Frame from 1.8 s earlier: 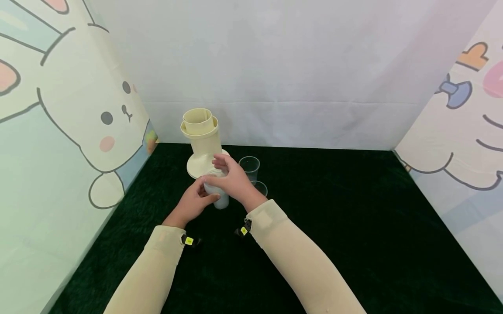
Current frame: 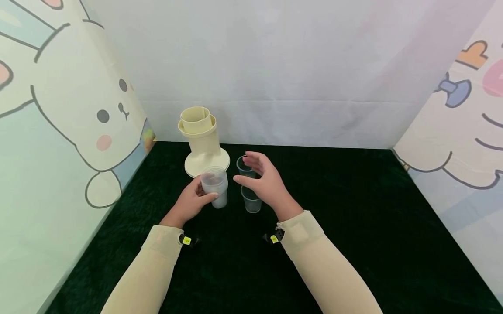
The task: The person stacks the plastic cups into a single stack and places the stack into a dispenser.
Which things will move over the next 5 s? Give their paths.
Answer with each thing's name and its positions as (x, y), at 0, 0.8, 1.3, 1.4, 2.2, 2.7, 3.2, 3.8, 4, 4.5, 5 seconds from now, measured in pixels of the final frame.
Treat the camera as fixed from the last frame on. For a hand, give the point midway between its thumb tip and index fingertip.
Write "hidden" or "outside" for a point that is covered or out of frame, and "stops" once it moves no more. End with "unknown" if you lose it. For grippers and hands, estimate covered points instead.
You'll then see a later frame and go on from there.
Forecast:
clear plastic cup: (251, 199) (251, 199) (251, 199) (251, 199) (252, 196) (252, 196) (253, 195) (250, 191) (250, 187) (247, 178) (241, 165)
right hand: (239, 164) (254, 177) (254, 182) (253, 183) (252, 186) (251, 189) (251, 189) (249, 184) (248, 180) (245, 169) (236, 154)

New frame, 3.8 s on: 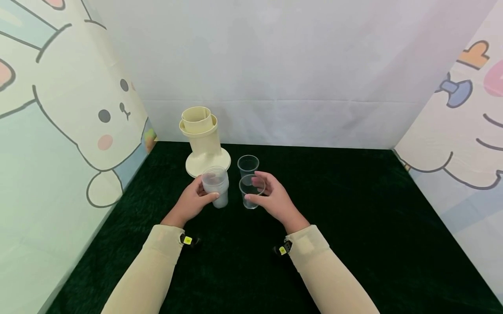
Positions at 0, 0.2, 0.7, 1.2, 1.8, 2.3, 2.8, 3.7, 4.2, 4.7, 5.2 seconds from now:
clear plastic cup: (251, 191) (251, 187) (247, 178) (240, 164) (220, 156) (212, 155) (213, 165) (214, 177) hidden hidden hidden
right hand: (250, 183) (249, 180) (246, 169) (236, 154) (216, 145) (206, 145) (207, 152) (209, 167) (211, 171) (213, 172) (216, 166)

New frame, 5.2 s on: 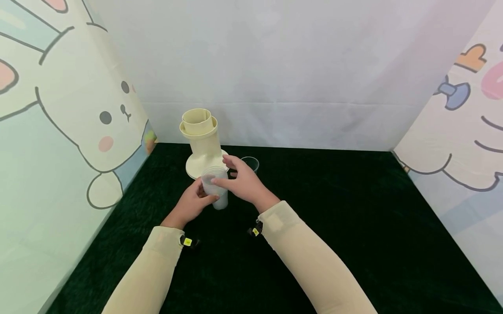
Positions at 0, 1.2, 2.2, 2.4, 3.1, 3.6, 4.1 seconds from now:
right hand: (216, 167) (250, 153) (247, 159) (248, 160) (251, 159) (246, 163) (246, 164)

